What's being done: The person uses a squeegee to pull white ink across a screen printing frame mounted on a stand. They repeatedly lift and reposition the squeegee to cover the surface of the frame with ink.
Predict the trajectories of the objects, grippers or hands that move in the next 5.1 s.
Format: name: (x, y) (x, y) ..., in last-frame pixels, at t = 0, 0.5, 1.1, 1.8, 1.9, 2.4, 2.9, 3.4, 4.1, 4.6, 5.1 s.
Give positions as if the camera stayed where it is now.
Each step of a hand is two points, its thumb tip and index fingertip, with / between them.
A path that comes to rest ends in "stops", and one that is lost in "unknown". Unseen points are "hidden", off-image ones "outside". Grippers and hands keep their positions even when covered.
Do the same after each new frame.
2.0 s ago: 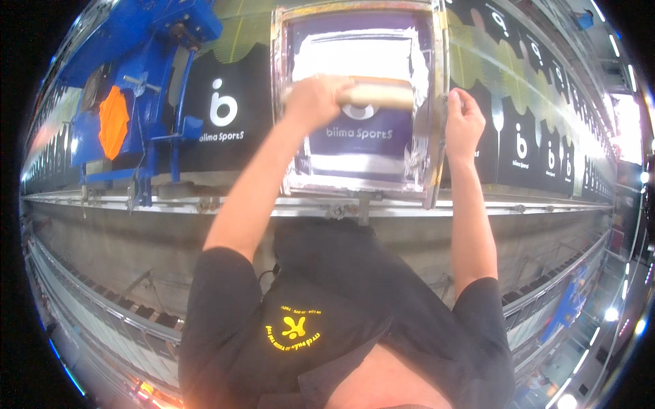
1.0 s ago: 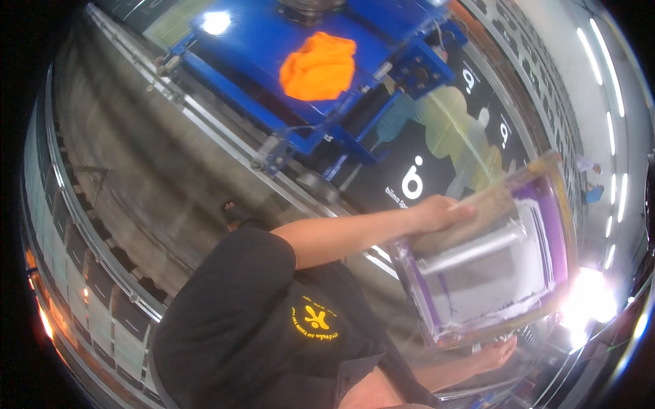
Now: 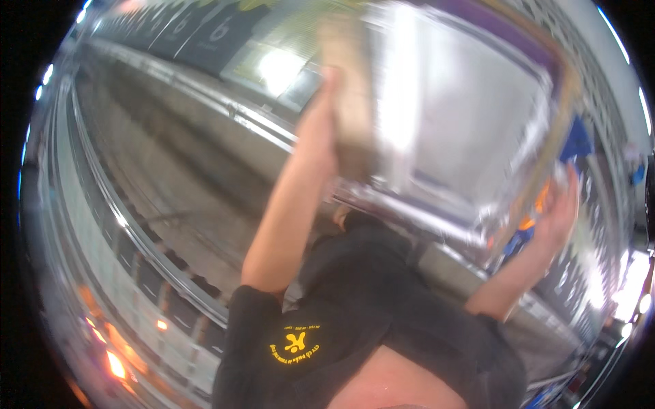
wooden-handled squeegee: (353, 97) (231, 35) (271, 72) (319, 104) (310, 116) (314, 126) (354, 120) (347, 149) (348, 66) (371, 50) (352, 81)
screen printing frame: (450, 123) (329, 60) (345, 86) (339, 108) (337, 112) (336, 106) (343, 112) (336, 123) (342, 98) stops
left hand: (322, 73)/(339, 95) (201, 15)/(227, 29) (252, 43)/(269, 64) (319, 116)/(297, 99) (315, 129)/(296, 110) (319, 127)/(307, 114) (362, 131)/(340, 112) (352, 161)/(341, 145) (347, 70)/(344, 57) (356, 50)/(348, 45) (335, 79)/(322, 71)
right hand: (574, 185)/(567, 170) (449, 59)/(450, 64) (446, 115)/(448, 122) (422, 121)/(435, 125) (424, 121)/(436, 126) (421, 117)/(433, 123) (423, 116)/(434, 123) (424, 114)/(434, 123) (418, 120)/(432, 129) (425, 98)/(445, 104) (370, 98)/(385, 98)

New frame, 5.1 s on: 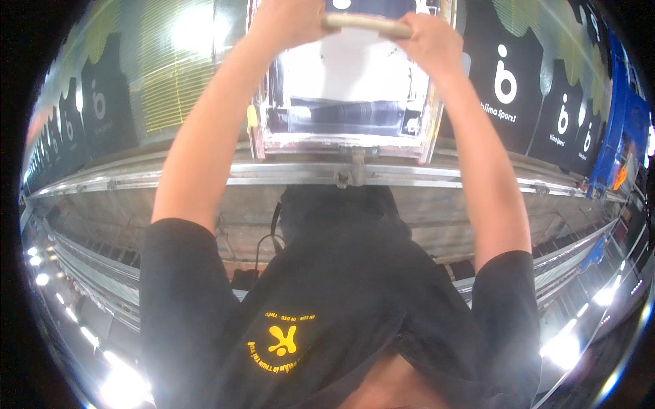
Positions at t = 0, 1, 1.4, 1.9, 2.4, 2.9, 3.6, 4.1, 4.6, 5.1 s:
wooden-handled squeegee: (353, 22) outside (351, 104) outside (361, 31) (353, 116) outside (353, 124) (180, 132) (113, 151)
screen printing frame: (348, 63) (348, 63) (348, 63) (348, 63) (348, 63) (348, 63) (359, 45) (356, 39) (158, 68) (105, 103)
left hand: (332, 31)/(308, 22) outside (316, 104)/(312, 93) (346, 5)/(315, 0) (342, 42)/(317, 31) (337, 122)/(342, 109) outside (338, 138)/(347, 120) (176, 139)/(177, 121) (109, 158)/(110, 147)
right hand: (383, 38)/(399, 30) outside (387, 109)/(393, 101) (397, 9)/(417, 6) (388, 41)/(406, 36) (442, 85)/(448, 79) (467, 48)/(464, 55) (483, 33)/(475, 33) outside (141, 65)/(151, 52)

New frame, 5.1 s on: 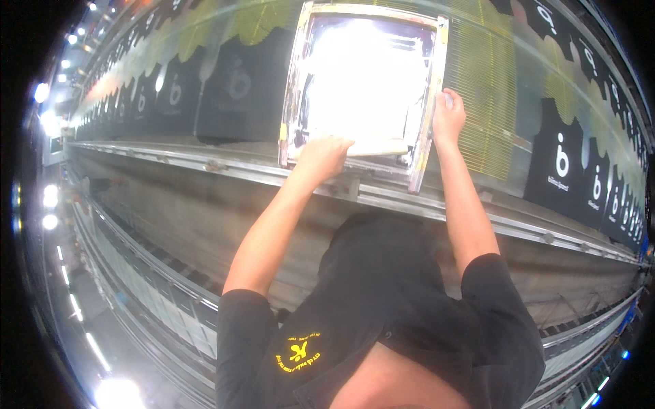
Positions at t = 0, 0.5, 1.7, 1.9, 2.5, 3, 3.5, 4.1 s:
wooden-handled squeegee: (353, 148) (297, 74) (370, 52) (370, 50) (345, 138) (372, 42) (352, 128) (368, 56)
left hand: (341, 152)/(350, 141) (301, 87)/(292, 93) (350, 55)/(343, 48) (351, 55)/(343, 48) (322, 139)/(321, 131) (352, 49)/(341, 46) (326, 127)/(323, 119) (347, 64)/(337, 62)
right hand: (441, 94)/(446, 89) (426, 99)/(437, 100) (411, 65)/(433, 58) (385, 60)/(399, 56) (371, 147)/(378, 144) (391, 53)/(399, 50) (382, 139)/(384, 131) (387, 68)/(398, 64)

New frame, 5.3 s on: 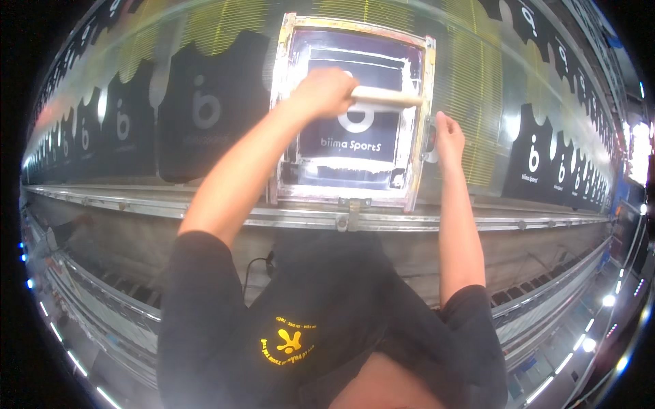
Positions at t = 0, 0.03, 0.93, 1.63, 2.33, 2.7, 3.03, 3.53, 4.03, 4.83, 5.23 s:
wooden-handled squeegee: (363, 95) (366, 85) (324, 174) (209, 151) (222, 52) (218, 104) (208, 159) (229, 54) (219, 155) (228, 56) (221, 146)
screen printing frame: (352, 115) (352, 113) (332, 116) (229, 104) (214, 110) stops
left hand: (353, 103)/(348, 96) (353, 93)/(349, 86) (310, 178)/(323, 161) (198, 158)/(210, 142) (205, 65)/(196, 64) (203, 114)/(196, 105) (193, 166)/(191, 156) (210, 68)/(202, 63) (200, 159)/(193, 151) (208, 69)/(198, 64) (203, 154)/(194, 145)
right hand: (439, 112)/(439, 117) (438, 112)/(436, 118) (440, 82)/(434, 86) (300, 90)/(310, 93) (234, 61)/(256, 43) (242, 110)/(251, 101) (236, 161)/(238, 157) (246, 62)/(262, 53) (249, 159)/(247, 151) (244, 62)/(259, 53) (249, 147)/(251, 141)

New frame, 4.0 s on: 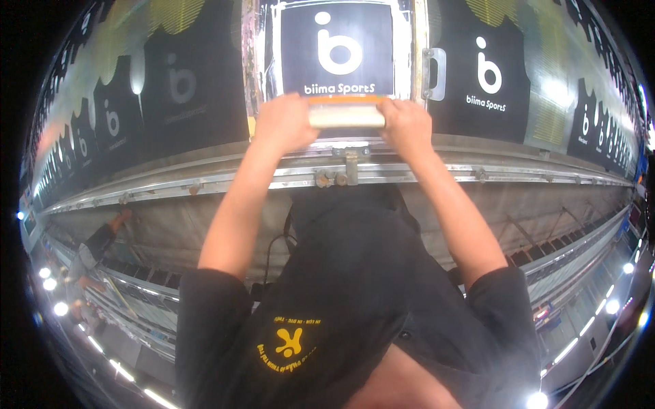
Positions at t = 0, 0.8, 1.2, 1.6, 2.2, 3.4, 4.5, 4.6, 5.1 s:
wooden-handled squeegee: (346, 113) (345, 2) (346, 103) (345, 117) outside (195, 149) (189, 38) (189, 60) (187, 133)
screen printing frame: (338, 59) (338, 59) (338, 59) (338, 59) (342, 58) (189, 88) (176, 94) stops
left hand: (320, 119)/(302, 110) (321, 13)/(297, 8) (322, 112)/(303, 102) (325, 125)/(334, 112) (328, 5)/(327, 1) (185, 162)/(190, 141) (175, 56)/(169, 52) (175, 77)/(169, 71) (173, 145)/(171, 136)
right hand: (382, 117)/(384, 109) (369, 11)/(384, 5) (381, 104)/(388, 98) (431, 80)/(439, 74) (439, 47)/(438, 53) (270, 47)/(281, 45) (206, 43)/(219, 32) (207, 61)/(217, 52) (205, 131)/(212, 123)

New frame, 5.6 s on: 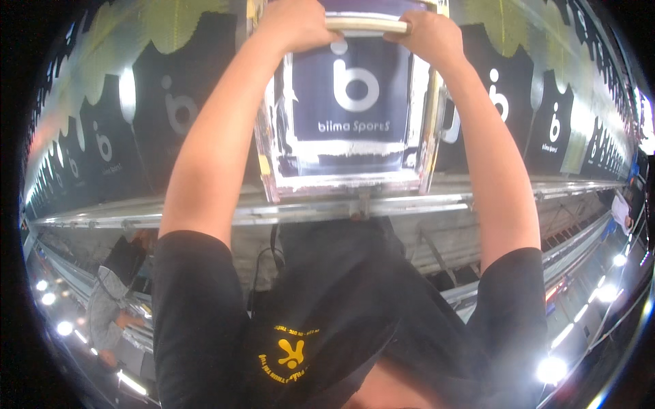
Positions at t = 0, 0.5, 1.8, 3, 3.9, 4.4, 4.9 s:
wooden-handled squeegee: (361, 25) (353, 157) (356, 153) (350, 153) (187, 184) (180, 53) (176, 51)
screen printing frame: (350, 94) (350, 94) (350, 94) (350, 92) (175, 117) (189, 118) (178, 118)
left hand: (338, 38)/(312, 27) (323, 167)/(318, 148) (327, 167)/(323, 144) (339, 157)/(350, 140) (178, 186)/(182, 168) (166, 63)/(170, 53) (156, 75)/(145, 71)
right hand: (387, 37)/(403, 30) (391, 154)/(394, 151) (382, 161)/(395, 145) (463, 70)/(457, 72) (262, 77)/(276, 70) (259, 84)/(276, 77) (201, 55)/(215, 42)

